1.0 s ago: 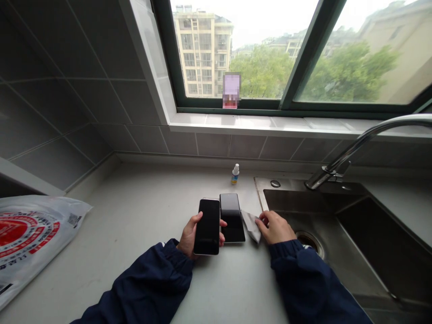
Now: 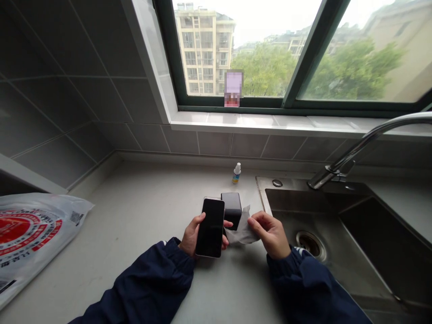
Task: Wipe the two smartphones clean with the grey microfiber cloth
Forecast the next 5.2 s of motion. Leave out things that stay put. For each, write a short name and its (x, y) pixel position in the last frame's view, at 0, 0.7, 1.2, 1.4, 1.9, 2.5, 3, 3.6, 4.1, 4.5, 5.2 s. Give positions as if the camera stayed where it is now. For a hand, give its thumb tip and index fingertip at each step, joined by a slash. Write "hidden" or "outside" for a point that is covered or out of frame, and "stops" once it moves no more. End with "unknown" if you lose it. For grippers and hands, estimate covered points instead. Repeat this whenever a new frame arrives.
black smartphone with rounded corners: (211, 228) (214, 231) (216, 232) (217, 240) (213, 230) (219, 242) (216, 233) (205, 222) (211, 225) (211, 228) (215, 238)
grey microfiber cloth: (243, 230) (224, 228) (218, 222) (222, 208) (217, 231) (228, 205) (220, 231) (210, 241) (214, 230) (217, 228) (228, 212)
left hand: (205, 212)/(227, 214) (203, 211)/(228, 214) (201, 212)/(227, 212) (205, 216)/(229, 213) (197, 212)/(225, 214) (207, 219)/(232, 216) (201, 213)/(229, 223) (187, 206)/(218, 215) (193, 209)/(223, 215) (197, 208)/(224, 208) (207, 214)/(227, 213)
right hand: (249, 219)/(252, 226) (229, 242)/(230, 232) (212, 255)/(210, 226) (218, 242)/(219, 215) (212, 268)/(203, 251) (226, 239)/(226, 215) (209, 267)/(201, 243) (209, 281)/(195, 257) (211, 266)/(205, 238) (215, 258)/(213, 228) (229, 238)/(231, 213)

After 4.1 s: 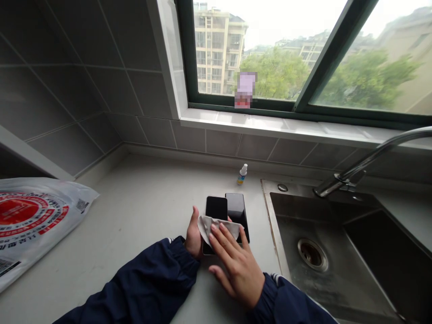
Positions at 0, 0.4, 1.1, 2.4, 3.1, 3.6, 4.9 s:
black smartphone with rounded corners: (216, 224) (215, 227) (219, 237) (224, 242) (223, 239) (219, 238) (218, 232)
grey microfiber cloth: (219, 229) (222, 227) (234, 212) (232, 240) (229, 235) (239, 218) (224, 223)
left hand: (198, 206)/(229, 215) (203, 205)/(230, 207) (212, 213)/(232, 214) (218, 225)/(239, 233) (213, 218)/(237, 227) (211, 214)/(233, 221) (218, 220)/(229, 219)
right hand: (213, 265)/(209, 236) (217, 257)/(218, 228) (233, 239)/(237, 214) (254, 228)/(231, 246) (257, 229)/(227, 234) (238, 237)/(232, 221) (237, 245)/(230, 225)

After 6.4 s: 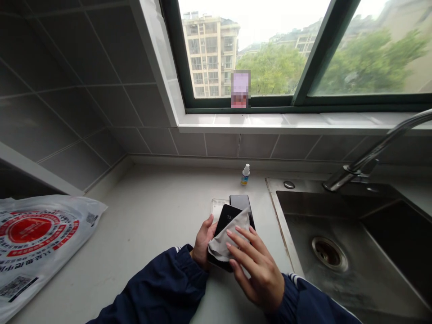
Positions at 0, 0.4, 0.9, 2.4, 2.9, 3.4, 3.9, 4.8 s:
black smartphone with rounded corners: (225, 237) (227, 243) (227, 240) (229, 252) (231, 246) (228, 249) stops
grey microfiber cloth: (229, 237) (232, 232) (224, 250) (228, 235) (224, 246) (229, 233) stops
left hand: (214, 214)/(238, 216) (218, 217)/(240, 216) (215, 214)/(242, 219) (218, 223)/(239, 220) (217, 215)/(244, 218) (217, 218)/(239, 215) (216, 216)/(244, 216) (217, 219)/(244, 225)
right hand: (235, 262)/(225, 247) (234, 254)/(228, 230) (227, 275)/(217, 255) (236, 252)/(229, 227) (222, 280)/(214, 249) (236, 251)/(230, 226) (239, 246)/(237, 222) (225, 269)/(221, 236)

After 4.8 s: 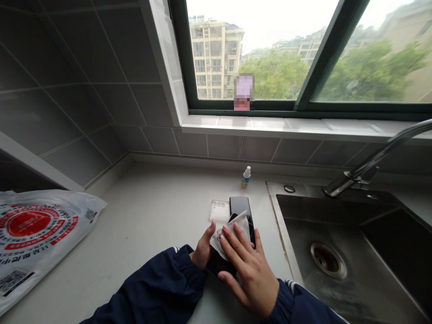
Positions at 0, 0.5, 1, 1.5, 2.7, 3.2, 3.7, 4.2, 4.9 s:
black smartphone with rounded corners: (225, 248) (228, 247) (226, 241) (217, 228) (228, 242) (229, 252) (231, 252) (230, 245) (217, 230)
grey microfiber cloth: (228, 236) (227, 237) (223, 244) (220, 250) (224, 242) (233, 232) (232, 234) (228, 242) (224, 245)
left hand: (217, 220)/(243, 227) (215, 217)/(243, 224) (208, 214)/(237, 219) (198, 209)/(230, 211) (209, 220)/(232, 214) (217, 226)/(242, 225) (218, 228)/(243, 226) (213, 216)/(239, 218) (202, 209)/(225, 205)
right hand: (223, 271)/(221, 237) (229, 268)/(218, 241) (220, 287)/(208, 256) (229, 271)/(212, 256) (221, 272)/(217, 241) (239, 248)/(240, 221) (225, 268)/(226, 232) (222, 282)/(214, 248) (231, 270)/(215, 254)

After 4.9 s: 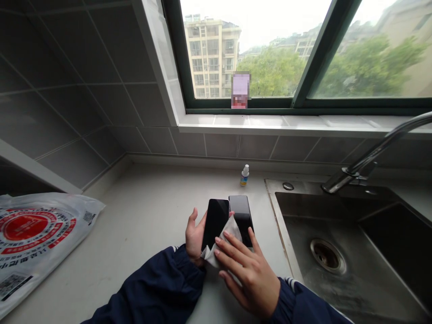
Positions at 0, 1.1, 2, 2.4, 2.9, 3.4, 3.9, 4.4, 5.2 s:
black smartphone with rounded corners: (216, 229) (227, 253) (228, 255) (229, 246) (219, 231) (214, 225) (222, 236) (222, 239) (222, 240)
grey microfiber cloth: (223, 244) (232, 231) (230, 235) (225, 239) (218, 250) (219, 247) (225, 236) (226, 238) (227, 235)
left hand: (200, 208)/(223, 204) (216, 222)/(243, 224) (217, 226)/(240, 226) (209, 217)/(237, 217) (197, 211)/(225, 207) (194, 208)/(221, 204) (203, 213)/(226, 207) (205, 213)/(229, 210) (205, 212)/(229, 209)
right hand: (229, 269)/(214, 253) (239, 246)/(238, 220) (228, 262)/(223, 233) (222, 276)/(213, 245) (216, 287)/(205, 259) (229, 263)/(216, 243) (231, 255)/(229, 228) (227, 261)/(226, 232) (234, 250)/(228, 227)

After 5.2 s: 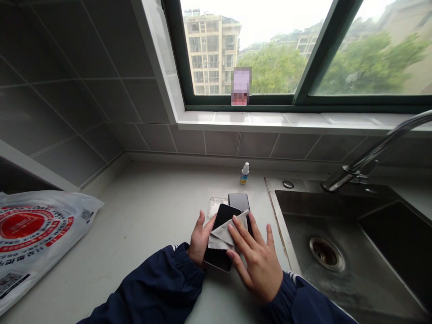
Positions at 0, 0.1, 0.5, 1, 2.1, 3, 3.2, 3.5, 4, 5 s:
grey microfiber cloth: (227, 233) (230, 229) (231, 227) (230, 229) (234, 224) (234, 223) (233, 223) (234, 222) (230, 229) (233, 226)
right hand: (234, 248)/(228, 225) (237, 244)/(233, 220) (234, 246)/(234, 220) (235, 245)/(233, 221) (240, 238)/(241, 214) (239, 240)/(239, 216) (238, 241)/(238, 217) (239, 240)/(238, 217) (235, 244)/(235, 218) (234, 245)/(236, 218)

